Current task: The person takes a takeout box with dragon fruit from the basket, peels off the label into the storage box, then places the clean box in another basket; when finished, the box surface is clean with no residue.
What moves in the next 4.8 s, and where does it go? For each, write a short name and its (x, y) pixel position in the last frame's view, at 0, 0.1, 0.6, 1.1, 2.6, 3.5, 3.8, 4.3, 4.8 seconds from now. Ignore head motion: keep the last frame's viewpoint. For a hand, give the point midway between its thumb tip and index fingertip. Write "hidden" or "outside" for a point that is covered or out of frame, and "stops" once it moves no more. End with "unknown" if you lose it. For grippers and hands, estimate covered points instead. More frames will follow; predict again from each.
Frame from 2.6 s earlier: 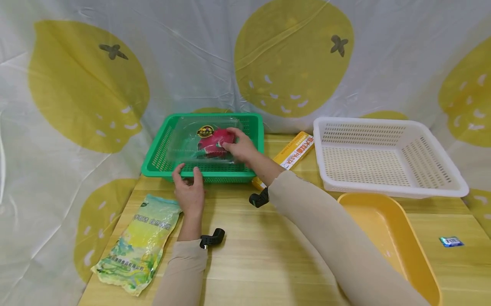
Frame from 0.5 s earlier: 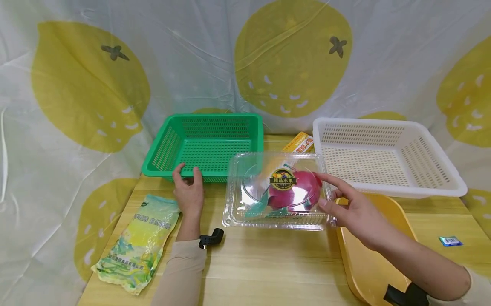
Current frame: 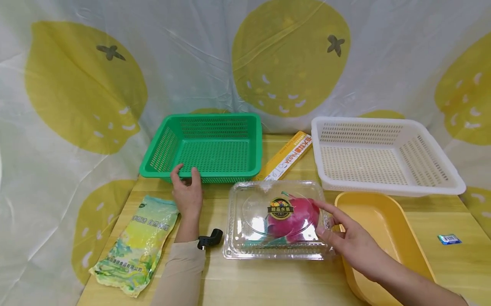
left hand: (183, 165) (183, 165) (183, 165) (184, 165) (245, 189) (251, 192) (252, 189) stops
right hand: (311, 216) (308, 219) (301, 224) (303, 226) (276, 204) (273, 209) (273, 204) stops

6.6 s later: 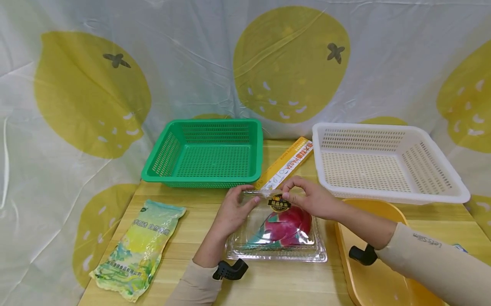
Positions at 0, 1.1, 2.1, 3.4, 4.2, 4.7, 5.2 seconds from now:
black and gold sticker label: (278, 203) (356, 208) (383, 218) (381, 243) stops
left hand: (252, 193) (251, 194) (251, 194) (251, 194) (250, 194) (241, 193) (237, 197)
right hand: (280, 197) (362, 206) (389, 217) (413, 197) (397, 195) stops

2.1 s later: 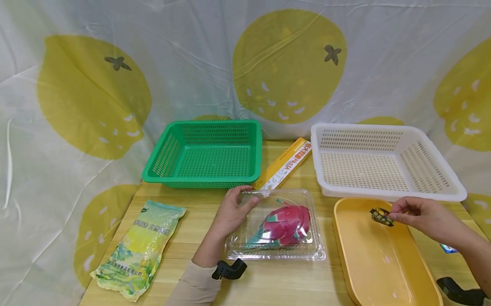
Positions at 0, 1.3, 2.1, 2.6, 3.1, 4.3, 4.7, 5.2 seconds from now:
clear plastic box with dragon fruit: (275, 225) (276, 225) (276, 226) (275, 226) (275, 226) (278, 213) (287, 189) (318, 168)
black and gold sticker label: (381, 217) (379, 242) stops
left hand: (250, 194) (250, 194) (250, 194) (240, 193) (237, 197) (230, 187) (235, 165) (273, 142)
right hand: (386, 216) (410, 196) (395, 195) stops

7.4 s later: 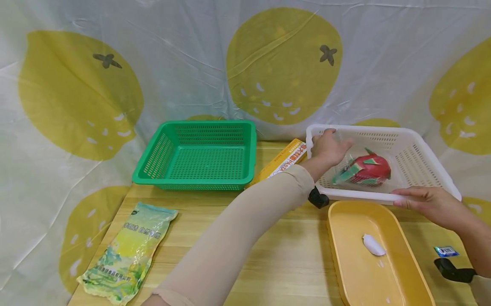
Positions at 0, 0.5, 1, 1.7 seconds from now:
left hand: (341, 135) (336, 142) (320, 145) (270, 184)

